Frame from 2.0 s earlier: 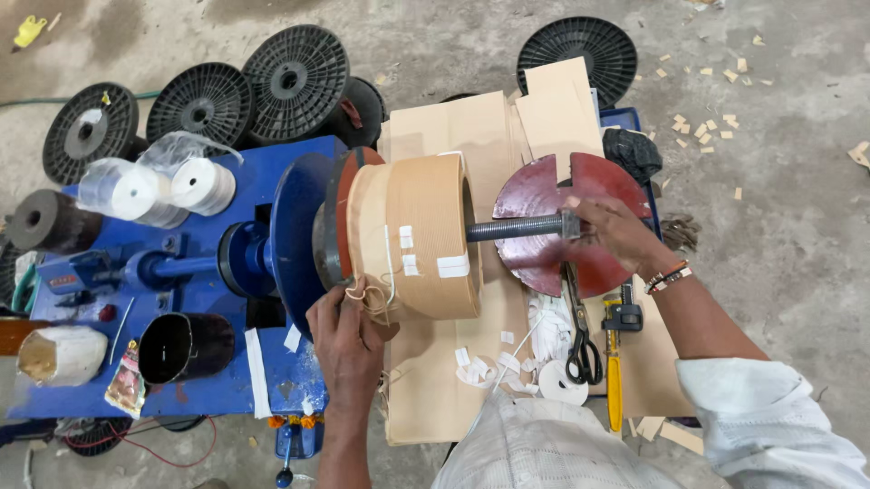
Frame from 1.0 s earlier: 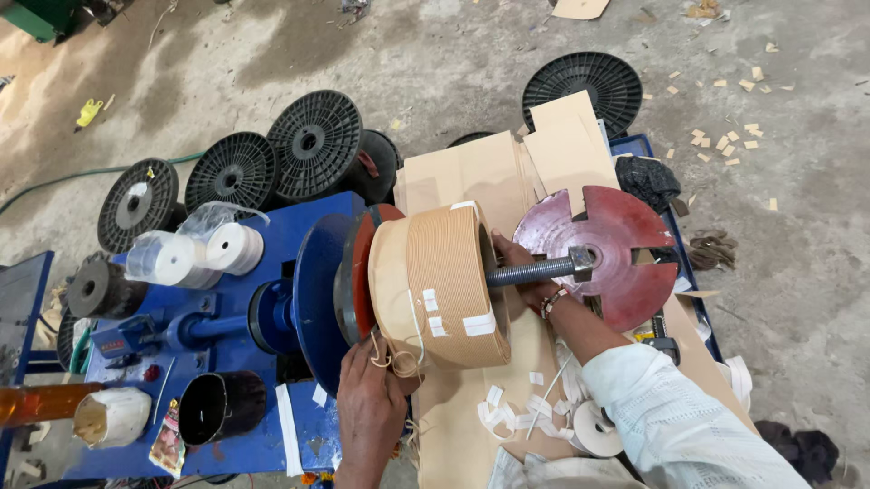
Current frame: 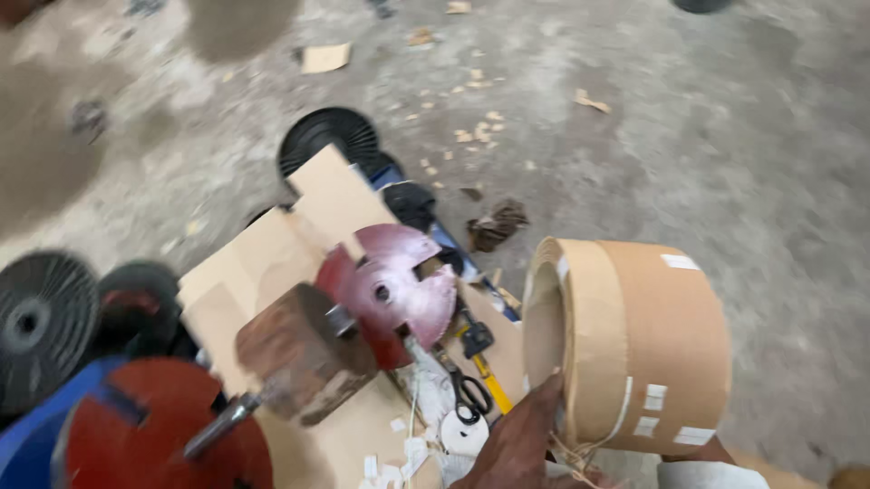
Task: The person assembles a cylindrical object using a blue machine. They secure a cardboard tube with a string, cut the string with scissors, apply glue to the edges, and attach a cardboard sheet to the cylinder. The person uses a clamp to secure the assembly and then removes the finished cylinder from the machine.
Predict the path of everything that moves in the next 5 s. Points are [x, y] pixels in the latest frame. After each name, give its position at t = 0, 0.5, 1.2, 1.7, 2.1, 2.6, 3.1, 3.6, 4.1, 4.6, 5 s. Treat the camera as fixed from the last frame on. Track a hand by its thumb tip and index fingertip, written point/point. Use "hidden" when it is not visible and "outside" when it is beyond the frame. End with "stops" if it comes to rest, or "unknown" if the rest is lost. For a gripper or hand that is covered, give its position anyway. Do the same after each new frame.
paper-wrapped coil with white tape: [628, 345] outside outside outside outside outside outside outside outside outside outside
left hand: [592, 473]/[553, 374] outside outside outside outside outside outside outside outside outside outside
right hand: [648, 319]/[614, 316] outside outside outside outside outside outside outside outside outside outside

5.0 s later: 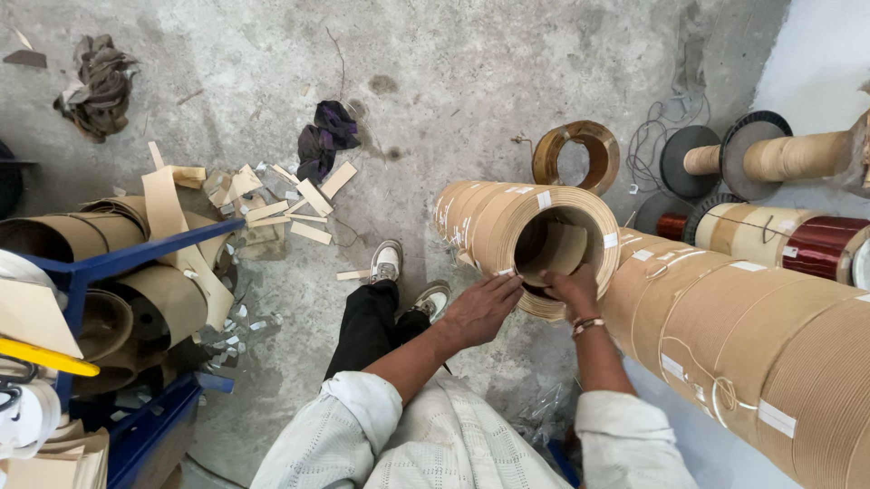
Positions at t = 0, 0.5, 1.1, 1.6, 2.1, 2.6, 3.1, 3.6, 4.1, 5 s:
curled cardboard sheet: [557, 247] [560, 249] [563, 256] [529, 328] [376, 355] outside outside outside outside outside
left hand: [507, 306]/[525, 284] [525, 281]/[516, 245] [541, 255]/[537, 252] [453, 309]/[464, 269] [329, 427]/[298, 408] outside outside outside outside outside
right hand: [530, 259]/[541, 246] [591, 266]/[577, 235] [600, 250]/[600, 228] [570, 357]/[594, 335] [455, 395]/[435, 302] [260, 417]/[238, 382] [25, 449]/[17, 418] outside outside outside

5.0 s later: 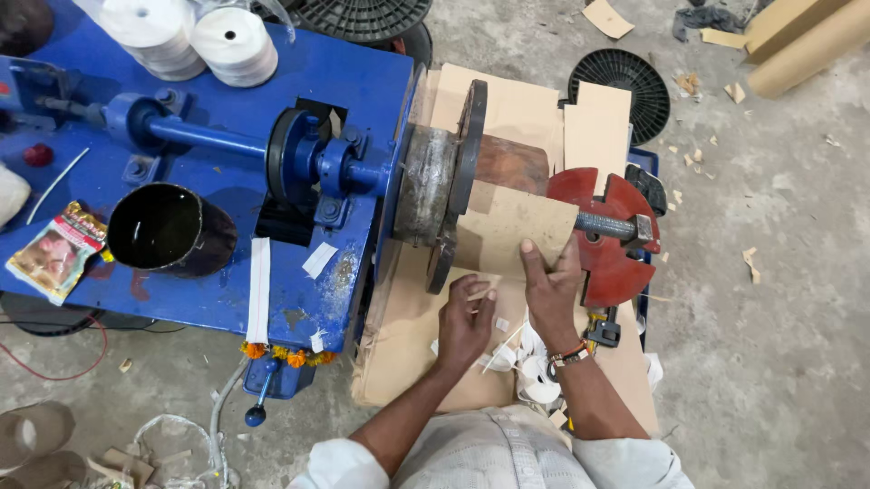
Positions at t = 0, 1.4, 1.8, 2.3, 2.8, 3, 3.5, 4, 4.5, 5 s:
curled cardboard sheet: [510, 231] [517, 140] [542, 18] [610, 81] [678, 88] [670, 62] [717, 15] [667, 35] outside outside
brown cylindrical former block: [511, 168] [490, 171] [496, 164] hidden hidden hidden hidden hidden hidden hidden
left hand: [497, 287]/[481, 268] [542, 252]/[501, 182] [551, 236]/[511, 170] [572, 191]/[554, 139] [553, 178]/[551, 130] [544, 179]/[527, 145] [560, 211]/[523, 166] [563, 149]/[546, 132] [563, 119]/[554, 130] [566, 119]/[544, 136]
right hand: [526, 243]/[545, 217] [513, 107]/[507, 95] outside [599, 2]/[601, 11] outside outside outside outside outside outside

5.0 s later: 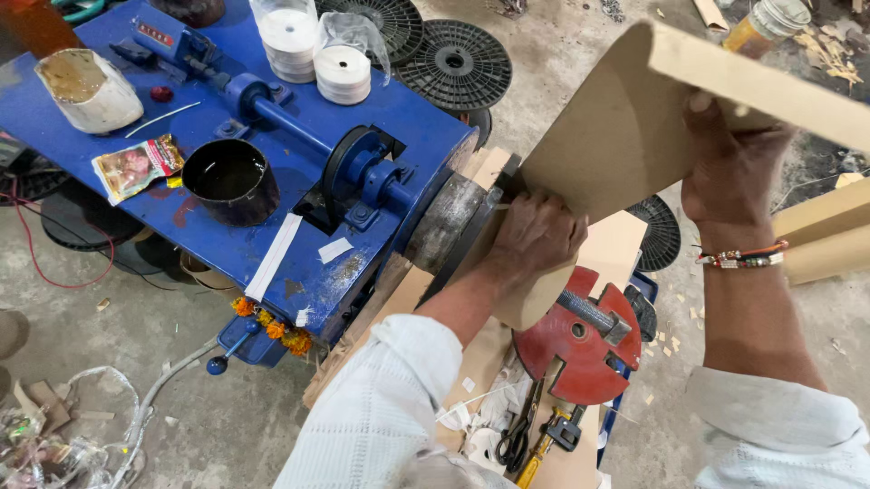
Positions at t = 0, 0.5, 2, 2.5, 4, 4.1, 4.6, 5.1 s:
curled cardboard sheet: [632, 129] [622, 151] [534, 242] [519, 279] stops
left hand: [583, 217]/[562, 227] [582, 220]/[559, 232] [572, 259]/[546, 263] [546, 225]/[527, 238] [523, 275]/[521, 238] [527, 269]/[525, 232] [532, 262]/[529, 227] [536, 256]/[529, 224]
right hand: [690, 104]/[711, 82] [677, 121]/[686, 110] [570, 252]/[538, 217] [541, 294]/[534, 258] [514, 315]/[512, 280] [523, 317]/[526, 278] [647, 322]/[607, 319] [639, 320]/[598, 321]

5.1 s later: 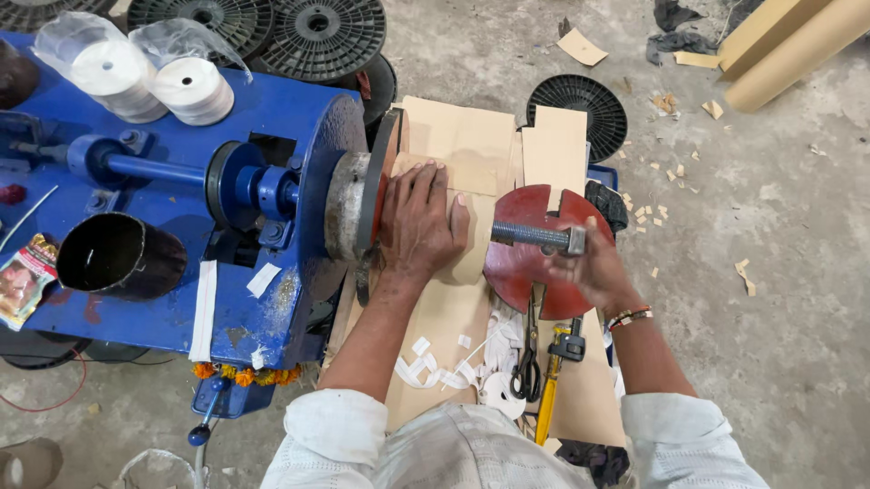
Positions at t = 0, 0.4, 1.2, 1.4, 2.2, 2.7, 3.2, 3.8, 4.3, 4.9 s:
curled cardboard sheet: [451, 221] [452, 226] [453, 228] [455, 228] [463, 224] [464, 225] [468, 227] [466, 225] [458, 222] [448, 223]
red slotted disc: [548, 251] [548, 251] [549, 251] [550, 250] [586, 242] [515, 220] [511, 224] [510, 224] [502, 225] [500, 221]
square metal nut: [575, 240] [511, 289] [446, 333] stops
left hand: [458, 200]/[440, 169] [458, 204]/[440, 170] [457, 207]/[440, 172] [458, 205]/[439, 171] [465, 200]/[444, 168] [468, 193]/[448, 168] [470, 184]/[452, 162] [469, 184]/[450, 161] [463, 188]/[446, 163] [457, 192]/[439, 167]
right hand: [593, 215]/[556, 231] [497, 293]/[496, 280] [535, 275]/[532, 243] [537, 285]/[530, 244] [590, 265]/[600, 241] [520, 260]/[512, 248] [511, 250]/[496, 241] [510, 251]/[504, 239] [503, 253]/[496, 236] [506, 284]/[510, 266]

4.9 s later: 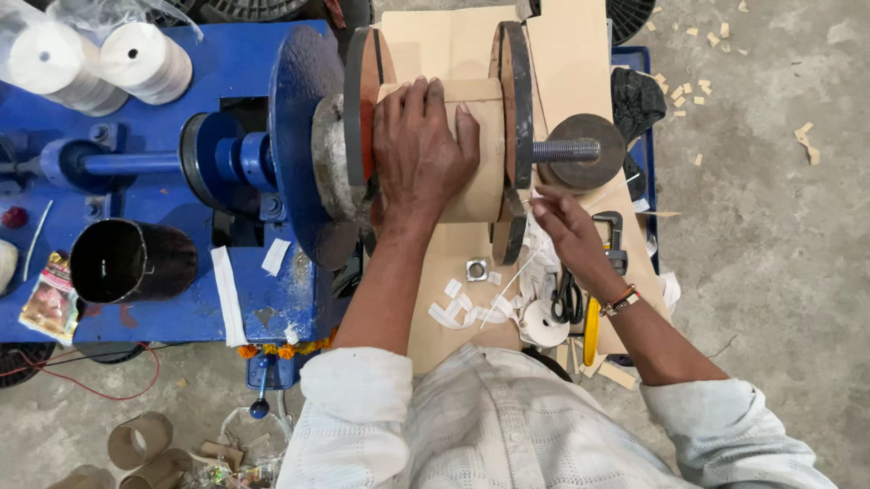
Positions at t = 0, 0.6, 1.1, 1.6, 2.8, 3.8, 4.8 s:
square metal nut: [477, 270] [477, 270] [477, 270] [476, 269] [603, 150] [597, 147] [600, 114]
metal spacer cylinder: [582, 153] [594, 146] [574, 146] [557, 146] stops
right hand: [534, 205]/[536, 183] [596, 150]/[611, 126] [604, 167]/[593, 146] [472, 283]/[469, 245] [603, 175]/[605, 139] [657, 93]/[630, 119] [620, 123]/[602, 116]

